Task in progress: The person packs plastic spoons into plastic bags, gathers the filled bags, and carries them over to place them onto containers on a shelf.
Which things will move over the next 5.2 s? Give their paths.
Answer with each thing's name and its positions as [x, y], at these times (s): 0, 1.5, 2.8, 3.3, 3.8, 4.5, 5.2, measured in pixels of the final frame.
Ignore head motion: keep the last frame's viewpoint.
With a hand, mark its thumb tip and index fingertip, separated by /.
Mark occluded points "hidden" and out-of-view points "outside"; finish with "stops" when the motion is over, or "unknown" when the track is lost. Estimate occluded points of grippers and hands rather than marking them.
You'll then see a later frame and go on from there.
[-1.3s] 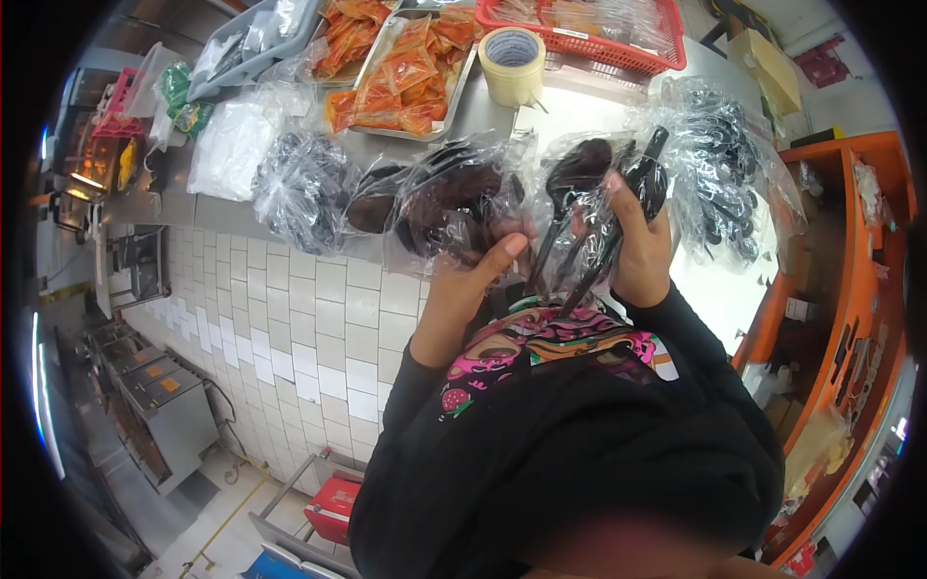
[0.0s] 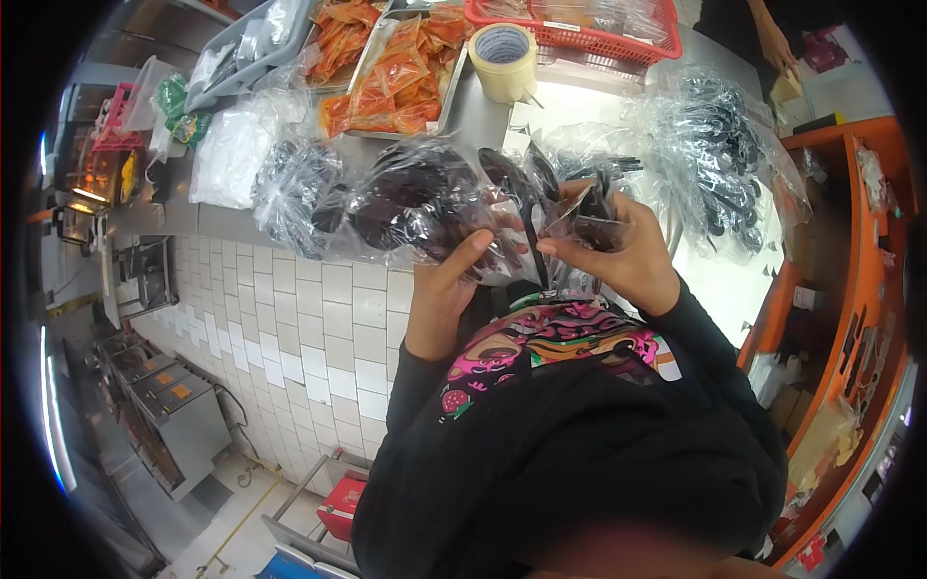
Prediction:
bunch of wrapped black spoons: [463, 203] [453, 227] [493, 294] [486, 296] [491, 296] [487, 304] [494, 285]
left hand: [485, 237]/[473, 181] [503, 251]/[495, 209] unknown
right hand: [547, 250]/[559, 208] [534, 237]/[522, 235] [569, 267]/[587, 276] [572, 259]/[555, 255] [601, 251]/[557, 250] [584, 262]/[561, 262] [608, 251]/[542, 216]

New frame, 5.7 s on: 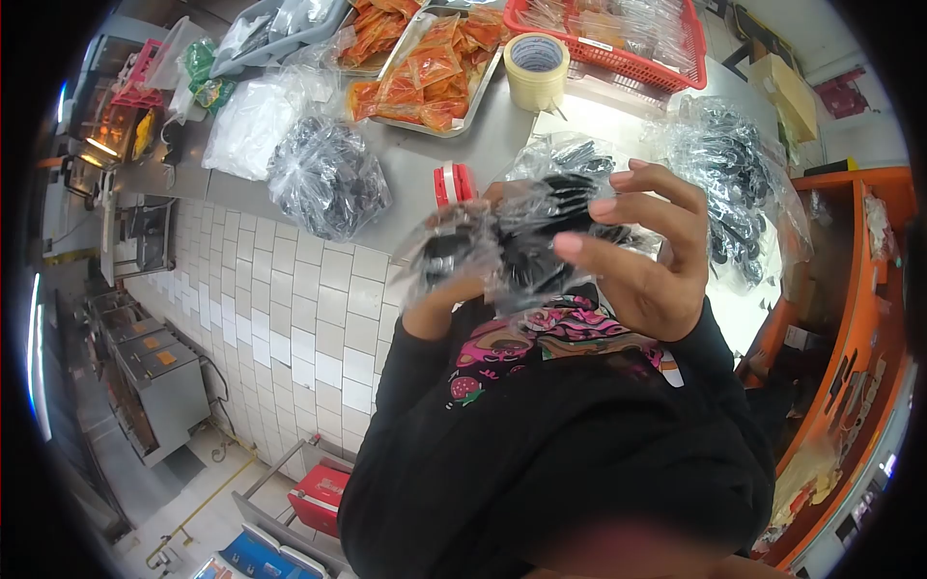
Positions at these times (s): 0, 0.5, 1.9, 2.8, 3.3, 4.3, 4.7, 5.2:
bunch of wrapped black spoons: [521, 239] [531, 214] [562, 232] [610, 274] [559, 203] hidden hidden hidden
clear plastic bag of spoons: [565, 159] [565, 159] [565, 159] [565, 159] [565, 159] [588, 207] [599, 203] [601, 209]
left hand: [541, 275]/[534, 199] [554, 296]/[551, 219] [562, 298]/[562, 232] [589, 347]/[599, 285] [483, 205]/[479, 199] [575, 250]/[583, 233] [565, 217]/[572, 209] [503, 160]/[494, 169]
right hand: [597, 251]/[568, 254] [602, 240]/[583, 242] [579, 256]/[600, 149] [583, 300]/[582, 242] [560, 223]/[539, 198] [632, 191]/[640, 183] [721, 181]/[715, 179] [709, 255]/[735, 192]

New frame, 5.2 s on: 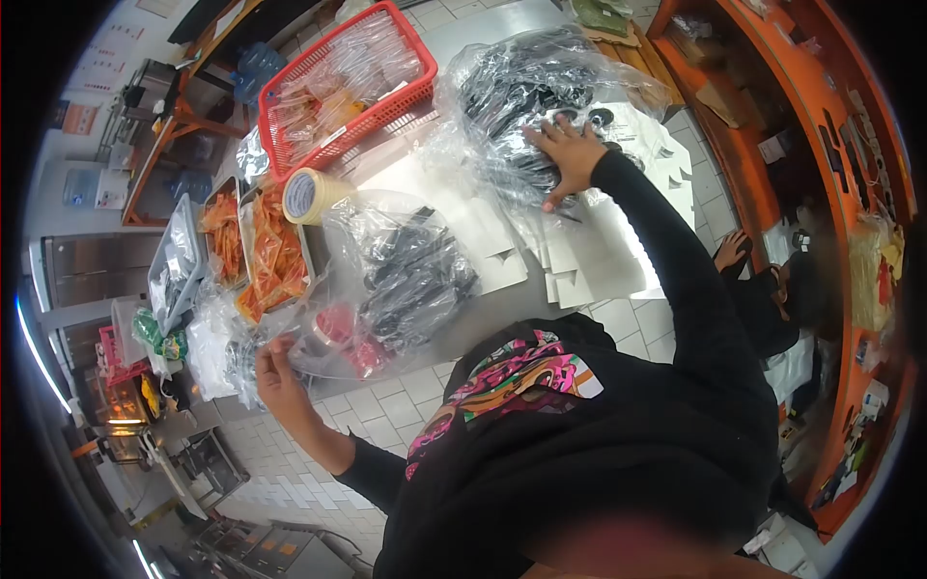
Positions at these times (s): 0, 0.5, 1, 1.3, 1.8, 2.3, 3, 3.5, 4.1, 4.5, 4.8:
bunch of wrapped black spoons: hidden hidden [585, 105] [602, 110] [630, 111] [506, 245] [487, 251] [470, 250] [476, 244] [486, 241] [498, 234]
left hand: [278, 341]/[288, 342] [342, 322]/[318, 316] [487, 253]/[483, 239] [509, 213]/[503, 200] [541, 192]/[528, 161] [538, 275]/[506, 245] [500, 282]/[485, 255] [498, 276]/[464, 249] [481, 287]/[465, 257] [483, 285]/[461, 267] [479, 284]/[466, 267]
right hand: [552, 208]/[529, 128] [572, 192]/[527, 134] [598, 138]/[593, 78] [599, 127]/[593, 92] [613, 111]/[590, 89] [514, 228]/[527, 163] [507, 230]/[492, 212] [488, 261]/[490, 231] [494, 252]/[490, 242] [494, 268]/[490, 241] [493, 258]/[493, 230]

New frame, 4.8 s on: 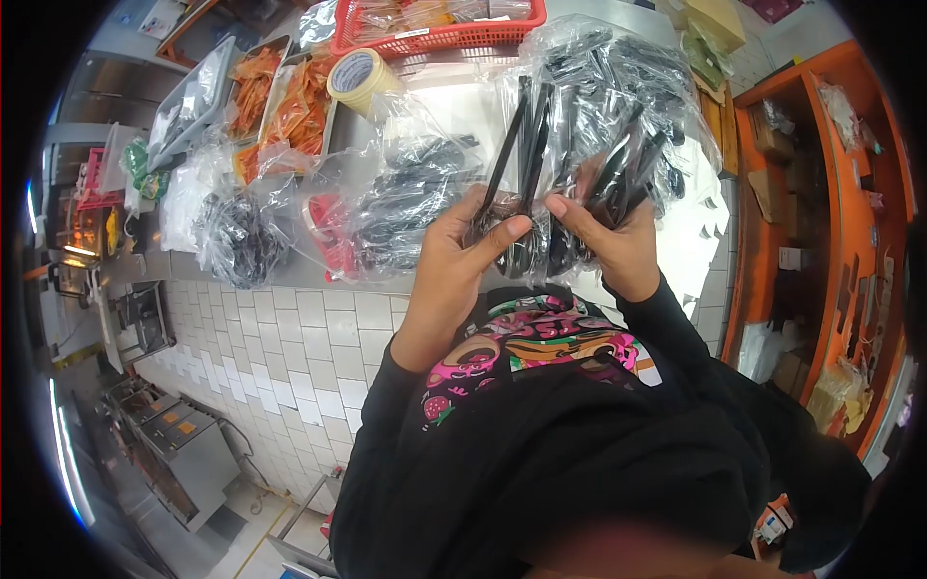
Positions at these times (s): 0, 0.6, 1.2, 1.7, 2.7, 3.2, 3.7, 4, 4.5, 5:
clear plastic bag of spoons: [403, 195] [403, 195] [400, 214] [375, 231] [406, 180] [409, 185] [403, 196] stops
bunch of wrapped black spoons: [565, 185] [580, 192] [434, 164] [374, 225] hidden hidden hidden hidden hidden hidden
bunch of wrapped black spoons: hidden hidden hidden hidden hidden hidden hidden [650, 79] [682, 104] [561, 245]
left hand: [523, 225]/[513, 203] [539, 239]/[519, 218] [280, 198]/[262, 198] [275, 281]/[291, 251] [238, 215]/[243, 222] [266, 260]/[265, 250] [266, 289]/[254, 282] [463, 268]/[465, 256] [618, 178]/[613, 120] [563, 252]/[594, 218]
right hand: [552, 205]/[562, 180] [549, 219]/[550, 193] [367, 166]/[373, 154] [391, 237]/[393, 229] [676, 97]/[678, 73] [651, 72]/[641, 36] [660, 97]/[632, 43] [657, 86]/[642, 59] [688, 100]/[689, 79] [566, 218]/[541, 164]

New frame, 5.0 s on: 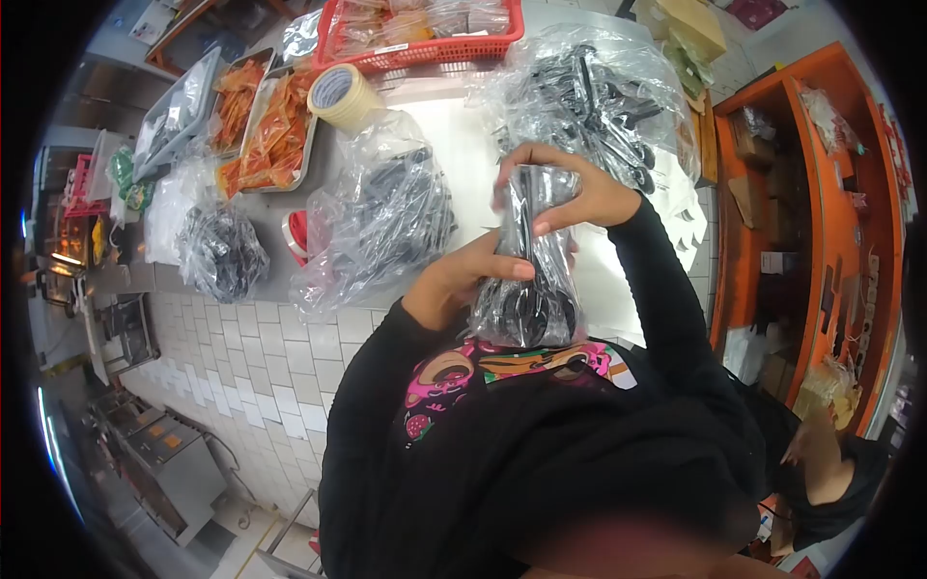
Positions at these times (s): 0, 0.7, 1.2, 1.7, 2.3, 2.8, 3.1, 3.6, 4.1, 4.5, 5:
bunch of wrapped black spoons: [530, 261] [472, 277] [474, 299] [474, 301] [459, 293] [471, 277] [460, 271] [465, 264] [464, 254] [461, 259] [464, 268]
left hand: [531, 268]/[565, 232] [495, 297]/[486, 257] [501, 329]/[479, 266] [491, 323]/[474, 260] [496, 314]/[483, 262] [497, 327]/[481, 259] [494, 317]/[470, 262] [489, 298]/[464, 246] [489, 296]/[455, 237] [481, 292]/[462, 252] [476, 293]/[459, 245]
right hand: [535, 234]/[511, 181] [509, 271]/[504, 244] [510, 315]/[515, 282] [512, 325]/[525, 283] [521, 304]/[529, 269] [482, 319]/[496, 272] [507, 273]/[512, 238] [502, 267]/[506, 248] [477, 286]/[486, 246] [493, 273]/[502, 228] [510, 266]/[515, 254]

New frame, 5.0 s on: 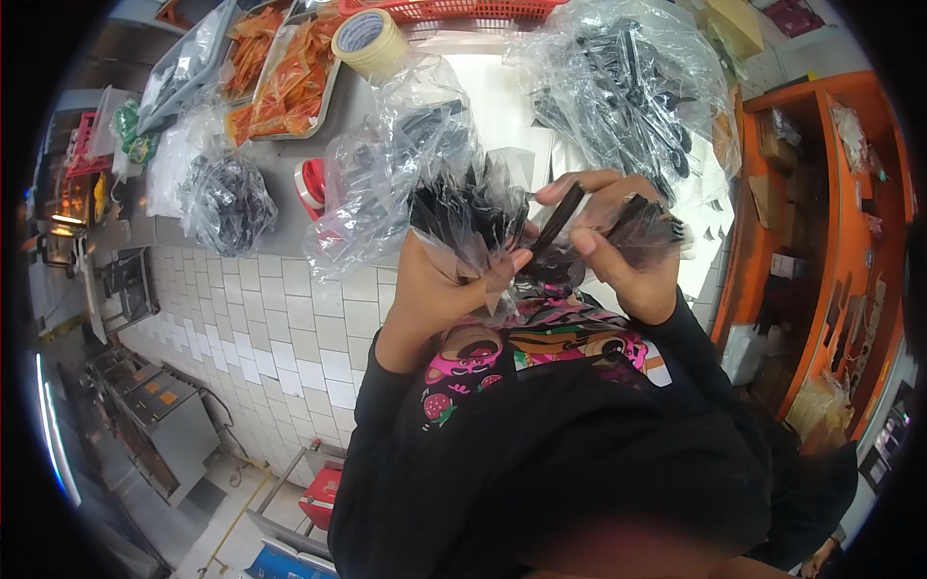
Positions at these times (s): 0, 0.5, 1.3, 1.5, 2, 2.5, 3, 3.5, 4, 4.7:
bunch of wrapped black spoons: [519, 232] [535, 237] [529, 239] [533, 242] [532, 234] [534, 240] [535, 241] [535, 232] [531, 244] [538, 246]
left hand: [528, 260]/[511, 205] [534, 274]/[503, 207] [523, 272]/[500, 209] [511, 271]/[487, 198] [521, 258]/[493, 195] [527, 264]/[505, 198] [521, 266]/[490, 199] [514, 267]/[507, 207] [509, 274]/[510, 207] [517, 304]/[518, 228]
right hand: [574, 236]/[579, 222] [564, 305]/[557, 218] [559, 249]/[596, 219] [549, 270]/[567, 213] [574, 245]/[591, 208] [554, 261]/[578, 236] [570, 249]/[586, 229] [542, 240]/[544, 166] [550, 256]/[568, 233] [541, 243]/[535, 214]

